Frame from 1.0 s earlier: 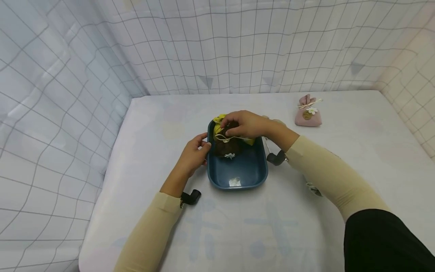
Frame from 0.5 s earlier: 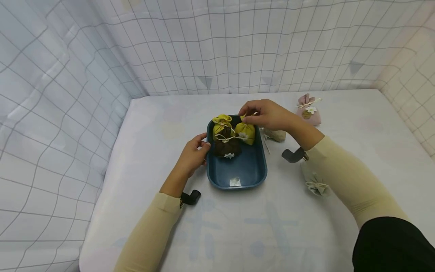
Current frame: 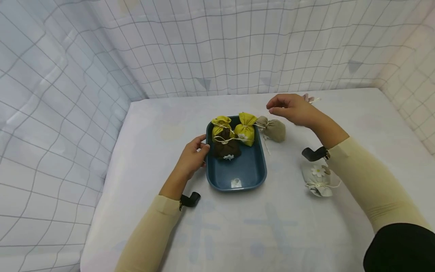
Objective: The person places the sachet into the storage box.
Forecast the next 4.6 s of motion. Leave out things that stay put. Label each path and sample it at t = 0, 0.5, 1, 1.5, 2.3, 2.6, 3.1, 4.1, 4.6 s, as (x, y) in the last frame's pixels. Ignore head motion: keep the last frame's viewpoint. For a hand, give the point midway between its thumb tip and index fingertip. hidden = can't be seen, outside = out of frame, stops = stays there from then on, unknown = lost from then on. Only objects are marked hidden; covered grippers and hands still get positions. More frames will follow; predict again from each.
pink drawstring sachet: (305, 114) (305, 114) (305, 114) (305, 114) (305, 114) (304, 115) (302, 116) (301, 118) (292, 113)
right hand: (261, 110) (285, 105) (300, 103) (304, 100) (299, 99) (293, 100) (291, 100) (294, 101) (289, 97)

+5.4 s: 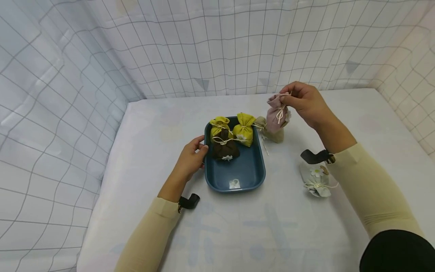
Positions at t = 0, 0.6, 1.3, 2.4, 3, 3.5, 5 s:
pink drawstring sachet: (277, 116) (265, 124) (255, 138) (246, 153) stops
right hand: (272, 98) (261, 104) (248, 120) (238, 137) (244, 132) (262, 119) (254, 120)

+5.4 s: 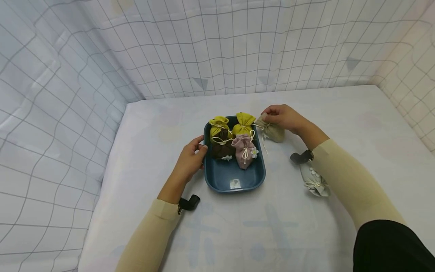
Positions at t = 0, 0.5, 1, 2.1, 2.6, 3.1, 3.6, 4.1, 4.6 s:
beige burlap sachet: (272, 130) (270, 131) (269, 127) (266, 126) (259, 132) (246, 148) (232, 160) (225, 170) (223, 173)
right hand: (256, 117) (261, 115) (263, 113) (262, 109) (256, 115) (242, 129) (226, 146) (218, 158) (217, 162)

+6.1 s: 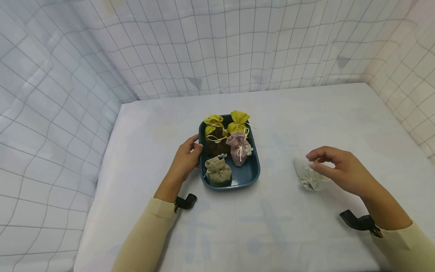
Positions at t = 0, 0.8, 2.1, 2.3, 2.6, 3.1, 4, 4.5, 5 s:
white sachet with a daisy: (309, 174) (309, 174) (307, 169) (307, 169) (305, 168) (304, 165) (294, 170) (288, 164) (274, 161)
right hand: (302, 163) (310, 185) (303, 177) (303, 175) (304, 174) (307, 168) (301, 160) (294, 154) (281, 149)

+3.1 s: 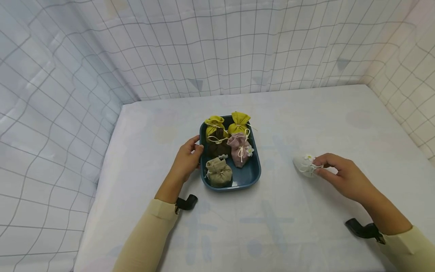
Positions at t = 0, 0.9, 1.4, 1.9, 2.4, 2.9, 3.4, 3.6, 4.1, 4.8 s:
white sachet with a daisy: (306, 165) (297, 169) (292, 163) (280, 160) (257, 161) (244, 165) (241, 168) stops
right hand: (307, 169) (301, 161) (295, 155) (282, 150) (258, 151) (241, 155) (239, 159) stops

